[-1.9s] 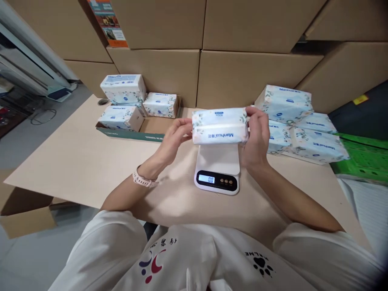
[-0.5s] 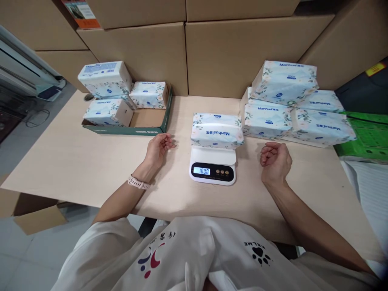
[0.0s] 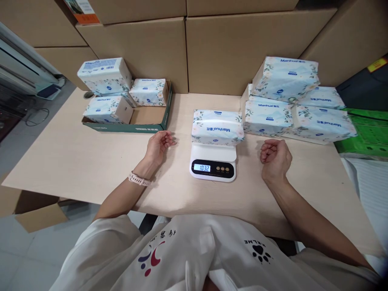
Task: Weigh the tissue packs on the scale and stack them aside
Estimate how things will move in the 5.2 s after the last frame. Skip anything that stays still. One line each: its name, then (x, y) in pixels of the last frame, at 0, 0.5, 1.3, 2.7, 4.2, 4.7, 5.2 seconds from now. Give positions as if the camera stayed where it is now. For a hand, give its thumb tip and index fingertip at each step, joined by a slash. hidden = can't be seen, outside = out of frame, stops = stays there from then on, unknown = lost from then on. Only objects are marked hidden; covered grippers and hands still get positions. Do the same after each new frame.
Manhua tissue pack: (218, 128) (218, 128) (218, 128) (217, 126) (288, 102) stops
Manhua tissue pack: (108, 110) (108, 110) (108, 110) (108, 110) (109, 111) (110, 78) (218, 129)
left hand: (167, 132)/(169, 133) (167, 132)/(169, 133) (168, 133)/(169, 134) (196, 128)/(200, 116) unknown
right hand: (282, 137)/(266, 143) (282, 137)/(265, 143) (283, 136)/(265, 145) (246, 135)/(235, 126) (110, 95)/(112, 101) (125, 59)/(121, 73) (245, 132)/(238, 125)

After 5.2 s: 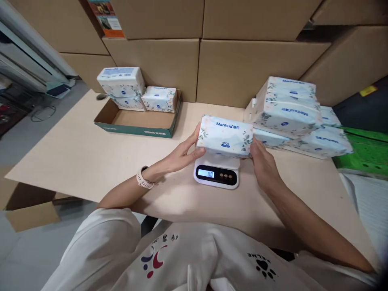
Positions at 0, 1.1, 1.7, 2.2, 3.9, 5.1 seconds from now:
Manhua tissue pack: (225, 137) (225, 140) (225, 140) (225, 140) outside (337, 104)
left hand: (207, 150)/(210, 121) (183, 140)/(185, 139) (184, 140)/(185, 139) (184, 141)/(185, 139) outside/(376, 109) unknown
right hand: (252, 142)/(243, 134) (266, 148)/(249, 152) (266, 149)/(250, 155) (265, 149)/(250, 155) outside (154, 54)/(148, 72)

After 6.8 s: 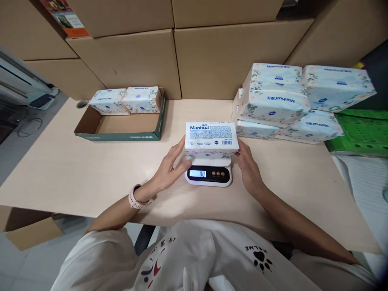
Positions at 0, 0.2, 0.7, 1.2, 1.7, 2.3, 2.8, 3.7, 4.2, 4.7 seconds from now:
Manhua tissue pack: (211, 140) (213, 139) (213, 139) (213, 139) (213, 139) (213, 139) (213, 139) (235, 132) outside hidden
left hand: (191, 163)/(191, 141) (175, 148)/(175, 137) (166, 144)/(168, 143) (166, 145)/(169, 144) (167, 145)/(169, 144) (168, 146)/(169, 144) (169, 146)/(170, 144) (205, 169)/(208, 125) outside/(343, 112) (338, 151)/(338, 108)
right hand: (238, 156)/(232, 137) (257, 149)/(247, 140) (265, 146)/(248, 148) (264, 146)/(247, 149) (263, 146)/(246, 149) (262, 146)/(246, 149) (262, 146)/(245, 150) (251, 169)/(257, 140) unknown

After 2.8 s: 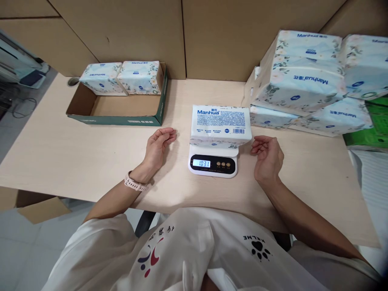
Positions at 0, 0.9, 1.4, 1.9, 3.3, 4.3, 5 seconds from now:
Manhua tissue pack: (221, 126) (250, 118) outside hidden (377, 86) stops
Manhua tissue pack: (140, 78) (140, 78) (140, 78) (140, 78) (129, 16) (219, 120) (220, 120)
left hand: (170, 133)/(172, 131) (214, 161)/(219, 107) outside/(383, 98) outside unknown
right hand: (276, 136)/(254, 140) (264, 161)/(273, 128) unknown

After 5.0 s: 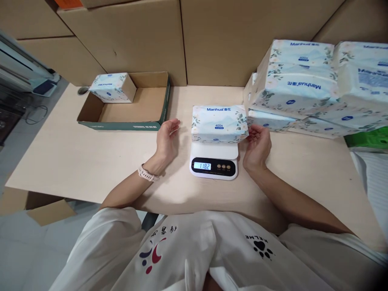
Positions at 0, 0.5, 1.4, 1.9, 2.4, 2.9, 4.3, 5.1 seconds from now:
Manhua tissue pack: (219, 124) (219, 124) (219, 124) (219, 124) (219, 124) (219, 124) outside (339, 27)
left hand: (170, 120)/(176, 121) (177, 129)/(179, 127) (177, 130)/(178, 128) (177, 131)/(179, 128) (177, 131)/(179, 128) (177, 131)/(179, 128) (312, 26)/outside (85, 44)/(94, 55)
right hand: (264, 128)/(251, 127) (267, 128)/(249, 128) (266, 128)/(247, 130) (267, 127)/(247, 130) (266, 127)/(247, 130) (265, 127)/(247, 131) outside (238, 14)/(236, 11)

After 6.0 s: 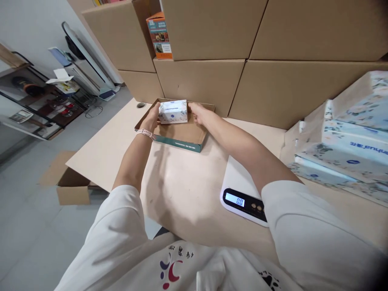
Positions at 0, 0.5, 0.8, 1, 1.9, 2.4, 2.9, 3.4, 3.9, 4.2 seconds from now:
Manhua tissue pack: (183, 97) (226, 55) (286, 155) (275, 164) (263, 164) stops

